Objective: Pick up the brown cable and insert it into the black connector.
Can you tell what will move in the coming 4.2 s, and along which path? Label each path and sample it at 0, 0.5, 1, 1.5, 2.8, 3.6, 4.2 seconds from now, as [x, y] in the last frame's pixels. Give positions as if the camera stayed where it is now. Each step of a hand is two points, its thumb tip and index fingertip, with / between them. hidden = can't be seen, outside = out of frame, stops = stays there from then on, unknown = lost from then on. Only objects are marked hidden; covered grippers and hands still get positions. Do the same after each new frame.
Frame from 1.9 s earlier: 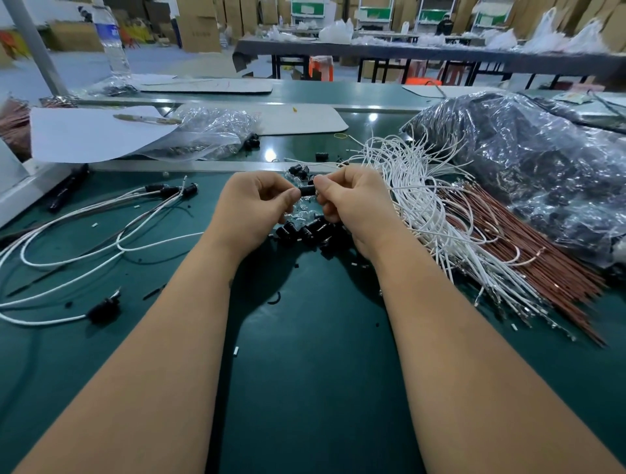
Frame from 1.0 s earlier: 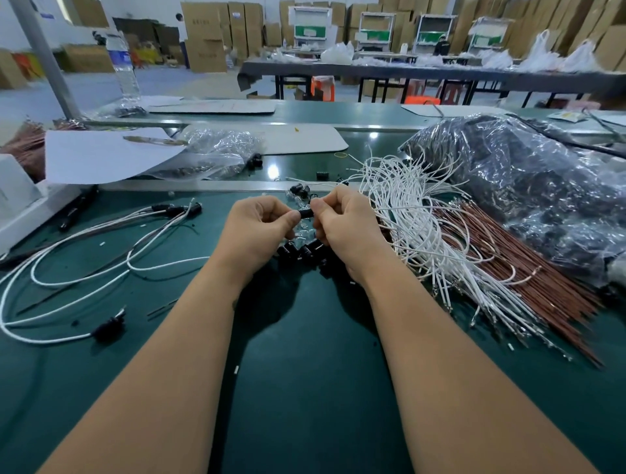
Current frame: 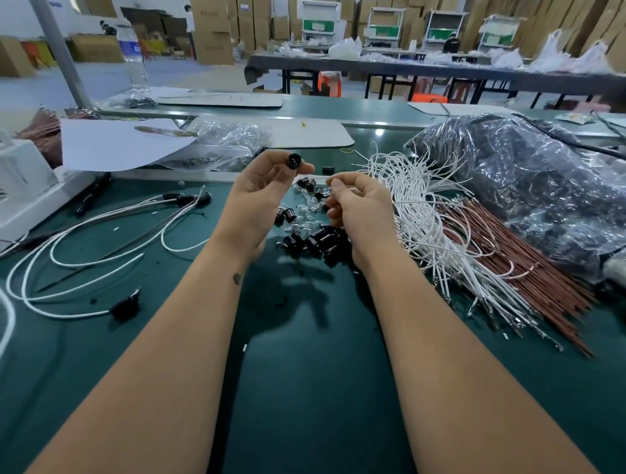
black cylindrical connector: [293, 161] [285, 147] [295, 158] [308, 183] [305, 185] [314, 185] [307, 185]
white cable: [191, 248] [184, 248] [189, 245] [203, 238] [191, 249] stops
brown cable: hidden hidden hidden hidden [317, 178] [200, 244] [201, 247]
left hand: [296, 165]/[302, 165] [290, 155]/[293, 150] [296, 167]/[302, 159] [304, 193]/[313, 184] [301, 196]/[299, 174] [302, 194]/[308, 200] [296, 193]/[301, 199]
right hand: [334, 183]/[327, 182] [333, 194]/[317, 178] [327, 190]/[315, 174] [311, 185]/[318, 183] [328, 188]/[325, 180] [326, 181]/[325, 185] [316, 194]/[313, 195]

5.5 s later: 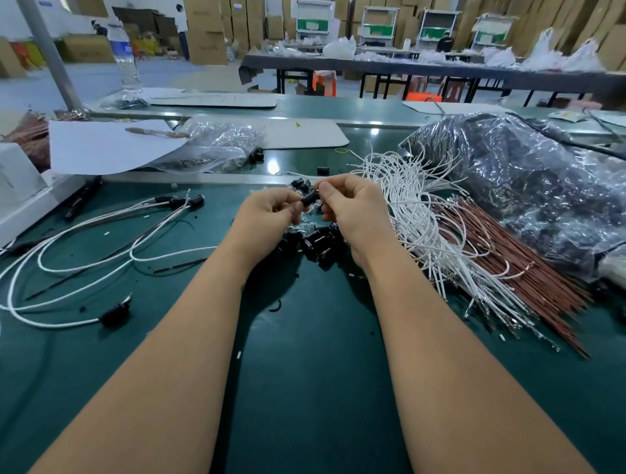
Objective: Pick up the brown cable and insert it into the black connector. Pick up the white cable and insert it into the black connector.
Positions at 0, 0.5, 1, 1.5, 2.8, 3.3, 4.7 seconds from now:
black cylindrical connector: [309, 198] [308, 202] [307, 204] [302, 201] [293, 160] [194, 187] [194, 187]
white cable: [191, 250] [192, 245] [192, 246] [182, 251] [78, 210] [14, 245] [65, 230]
brown cable: [196, 262] [196, 257] [192, 260] [185, 263] [98, 258] hidden hidden
left hand: [298, 205]/[307, 212] [297, 204]/[305, 214] [298, 205]/[301, 219] [295, 199]/[301, 209] [203, 129]/[212, 129] [138, 200]/[136, 182] [307, 187]/[324, 176]
right hand: [321, 187]/[315, 189] [319, 193]/[319, 197] [318, 193]/[317, 201] [313, 193]/[314, 201] [334, 176]/[330, 166] [319, 186]/[313, 180] [368, 170]/[359, 160]

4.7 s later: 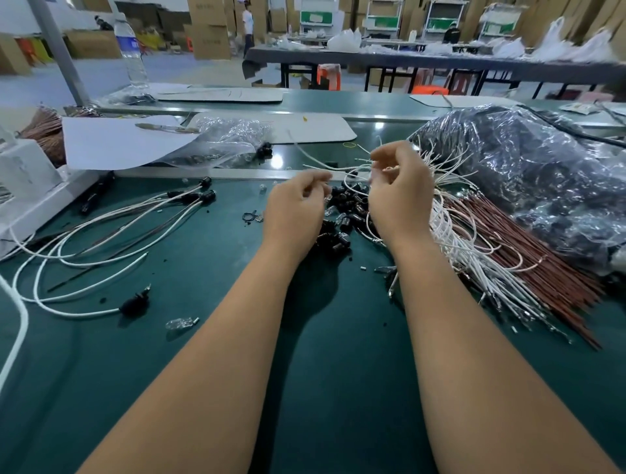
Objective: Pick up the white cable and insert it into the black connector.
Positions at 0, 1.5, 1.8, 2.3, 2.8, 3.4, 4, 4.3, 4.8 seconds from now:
black cylindrical connector: hidden hidden hidden hidden hidden [314, 197] [296, 170] [299, 168] [310, 173]
white cable: [354, 169] [333, 166] [320, 178] [315, 179] [351, 177] [347, 180] [331, 171] stops
left hand: [318, 184]/[335, 173] [310, 167]/[320, 194] [309, 173]/[318, 196] [311, 183]/[303, 207] [315, 203]/[303, 221] [322, 199]/[325, 188] [291, 174]/[289, 162] [296, 175]/[292, 159] [307, 179]/[306, 164]
right hand: [378, 166]/[370, 156] [351, 182]/[341, 147] [332, 174]/[322, 177] [321, 183]/[312, 182] [368, 180]/[355, 181] [348, 179]/[337, 174] [332, 175]/[330, 178] stops

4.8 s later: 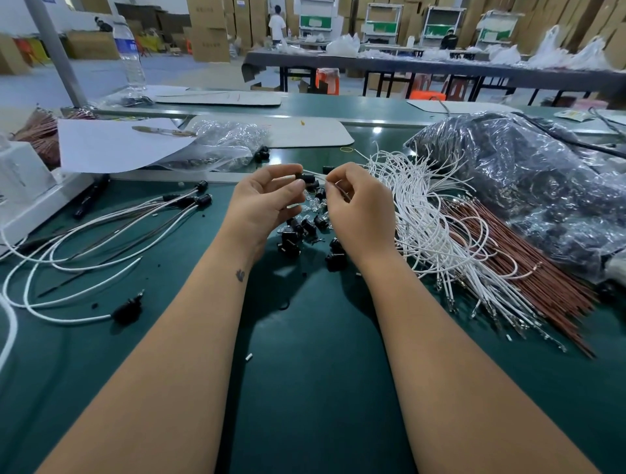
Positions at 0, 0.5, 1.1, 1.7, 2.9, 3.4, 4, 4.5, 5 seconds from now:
black cylindrical connector: [306, 179] [307, 179] [308, 183] [309, 188] [312, 190] [313, 192] [306, 190] [312, 192] [313, 194]
left hand: [303, 184]/[302, 170] [300, 179]/[303, 176] [301, 182]/[306, 174] [303, 178]/[305, 185] [309, 197]/[310, 192] [313, 199]/[314, 190] [310, 198]/[313, 186] [309, 197]/[309, 190] [309, 199]/[304, 191]
right hand: [329, 182]/[326, 185] [334, 185]/[326, 185] [330, 186]/[319, 183] [319, 188]/[316, 186] [322, 193]/[316, 190] [325, 185]/[321, 188] [322, 194]/[317, 191] [322, 192]/[320, 197] [333, 196]/[318, 185]

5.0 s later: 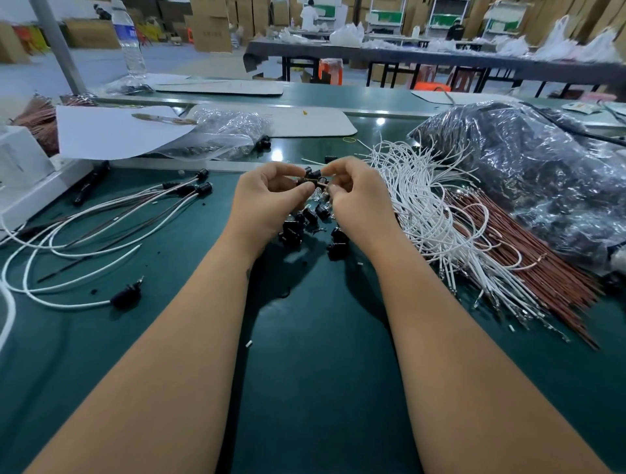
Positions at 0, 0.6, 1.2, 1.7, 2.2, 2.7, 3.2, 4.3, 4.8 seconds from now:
black cylindrical connector: [315, 183] [309, 183] [331, 175] [335, 173] [325, 182] [298, 174] [300, 178] [302, 174] [310, 180]
white cable: hidden hidden [305, 171] [283, 171] [216, 199] [208, 232] [208, 232] [207, 236] [200, 238]
left hand: [311, 188]/[306, 179] [302, 177]/[312, 182] [289, 177]/[299, 144] [257, 180]/[259, 161] [280, 178]/[290, 174] [288, 168]/[292, 168] [291, 176]/[292, 173] [289, 179]/[296, 176] [299, 182]/[302, 184]
right hand: [335, 185]/[320, 173] [315, 189]/[309, 181] [341, 176]/[335, 171] [351, 178]/[339, 166] [327, 184]/[322, 180] [336, 171]/[333, 172] [330, 181]/[327, 182] [328, 170]/[324, 173] [322, 175]/[318, 180]

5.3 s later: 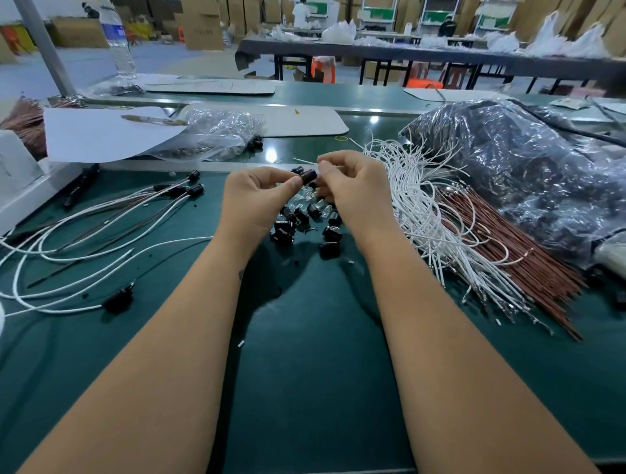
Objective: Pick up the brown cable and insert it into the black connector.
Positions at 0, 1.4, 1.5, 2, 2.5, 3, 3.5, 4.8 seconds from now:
black cylindrical connector: [308, 177] [301, 170] [285, 157] [301, 169] [303, 177] [312, 183] stops
white cable: [203, 237] [189, 246] [184, 247] [179, 250] [175, 245] [181, 245] [180, 247] [176, 243]
brown cable: hidden [451, 56] [421, 96] [372, 168] [386, 161] [390, 150] [382, 152] [288, 186]
left hand: [301, 179]/[302, 182] [292, 172]/[293, 177] [275, 160]/[277, 164] [288, 172]/[290, 175] [289, 180]/[294, 184] [301, 183]/[304, 186] [303, 185]/[303, 188] [293, 182]/[295, 186]
right hand: [321, 164]/[315, 163] [434, 88]/[430, 86] [395, 120]/[391, 117] [340, 169]/[334, 170] [362, 163]/[357, 162] [326, 177]/[323, 177] [314, 172]/[306, 180] [340, 166]/[336, 175]

